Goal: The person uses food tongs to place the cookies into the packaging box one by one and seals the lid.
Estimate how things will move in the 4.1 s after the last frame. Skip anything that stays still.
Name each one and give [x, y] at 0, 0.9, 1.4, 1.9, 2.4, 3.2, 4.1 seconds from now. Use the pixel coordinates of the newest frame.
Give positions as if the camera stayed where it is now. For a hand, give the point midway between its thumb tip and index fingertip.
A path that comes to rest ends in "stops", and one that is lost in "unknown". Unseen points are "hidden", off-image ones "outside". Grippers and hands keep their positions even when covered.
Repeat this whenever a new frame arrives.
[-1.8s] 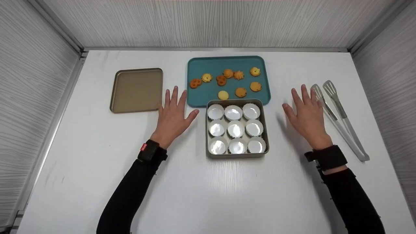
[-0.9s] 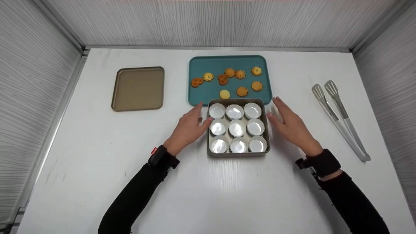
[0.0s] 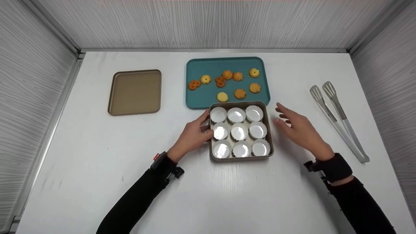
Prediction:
metal food tongs: [339, 120] [340, 120] [339, 110] [308, 96] [292, 90] [283, 87] [291, 95]
right hand: [273, 109] [331, 119] [333, 108] [300, 91] [285, 87] [279, 89] [284, 92]

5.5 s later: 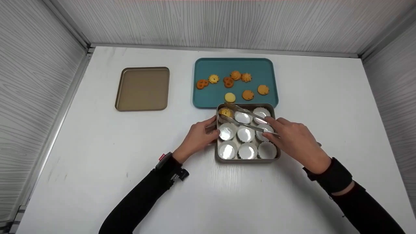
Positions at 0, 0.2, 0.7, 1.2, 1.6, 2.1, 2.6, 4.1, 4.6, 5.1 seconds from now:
metal food tongs: [270, 127] [269, 127] [274, 126] [293, 108] [290, 97] [285, 90] [281, 88] [293, 102] [295, 118] [292, 129]
orange swirl cookie: [246, 77] [246, 77] [246, 77] [246, 77] [246, 77] [246, 77] [246, 77] [255, 81] [252, 96] [249, 109]
right hand: [262, 125] [260, 124] [268, 123] [287, 106] [283, 96] [278, 89] [273, 87] [284, 100] [287, 116] [286, 127]

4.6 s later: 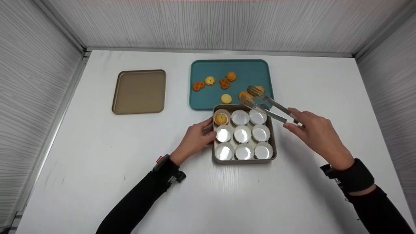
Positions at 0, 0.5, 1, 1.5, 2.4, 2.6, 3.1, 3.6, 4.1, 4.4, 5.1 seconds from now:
metal food tongs: [291, 118] [288, 129] [284, 130] [283, 130] [290, 121] [294, 114] [289, 108] [283, 104] [285, 104] [285, 104] [289, 103]
orange swirl cookie: [248, 97] [245, 110] [243, 114] [241, 115] [239, 120] stops
round golden-brown cookie: [243, 96] [243, 96] [243, 96] [243, 96] [243, 96] [243, 96] [243, 96] [243, 96] [248, 92] [247, 91] [254, 85]
right hand: [283, 116] [281, 127] [277, 128] [275, 129] [283, 118] [287, 110] [283, 105] [275, 102] [276, 102] [277, 102] [283, 101]

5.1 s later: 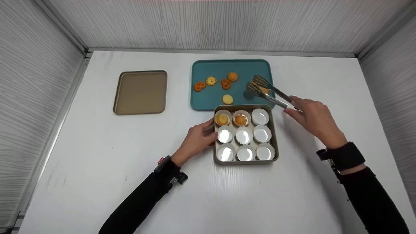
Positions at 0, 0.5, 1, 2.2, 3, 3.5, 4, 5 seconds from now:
metal food tongs: [291, 104] [302, 119] [305, 127] [306, 129] [306, 115] [303, 110] [300, 112] [296, 111]
round golden-brown cookie: [255, 85] [259, 97] [259, 105] [258, 119] stops
right hand: [284, 102] [295, 116] [298, 125] [297, 126] [300, 113] [298, 109] [294, 111] [291, 112]

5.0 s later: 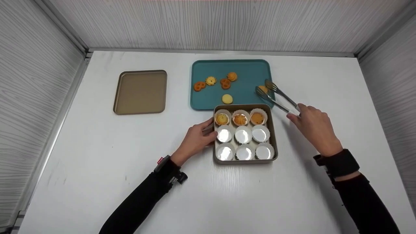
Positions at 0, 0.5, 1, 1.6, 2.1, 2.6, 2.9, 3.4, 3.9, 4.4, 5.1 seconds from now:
metal food tongs: [295, 110] [295, 111] [294, 111] [301, 112] [298, 116] [292, 126] [283, 132] [275, 139] [272, 141] [271, 140] [278, 117]
round golden cookie: [263, 90] [261, 90] [261, 90] [268, 86] [258, 90] [247, 102] [238, 112] [227, 127] [225, 131] [224, 134] [224, 135]
right hand: [290, 112] [289, 114] [289, 115] [296, 116] [292, 119] [286, 127] [280, 132] [271, 140] [267, 140] [265, 140] [274, 117]

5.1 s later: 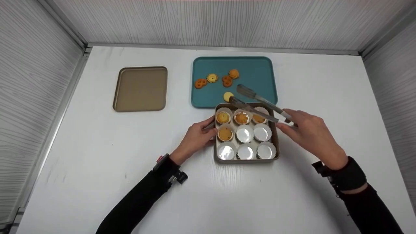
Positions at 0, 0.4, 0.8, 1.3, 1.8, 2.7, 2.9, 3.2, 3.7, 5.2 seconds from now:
metal food tongs: [280, 116] [281, 97] [278, 90] [269, 88] [265, 87] [269, 91] [271, 92] [273, 94] [280, 101] [293, 133]
round orange cookie: [234, 74] [234, 74] [234, 74] [234, 74] [235, 74] [236, 75] [237, 75] [239, 75] [243, 78] [246, 113]
right hand: [276, 117] [278, 98] [272, 87] [264, 91] [260, 90] [264, 93] [265, 94] [267, 94] [273, 103] [289, 133]

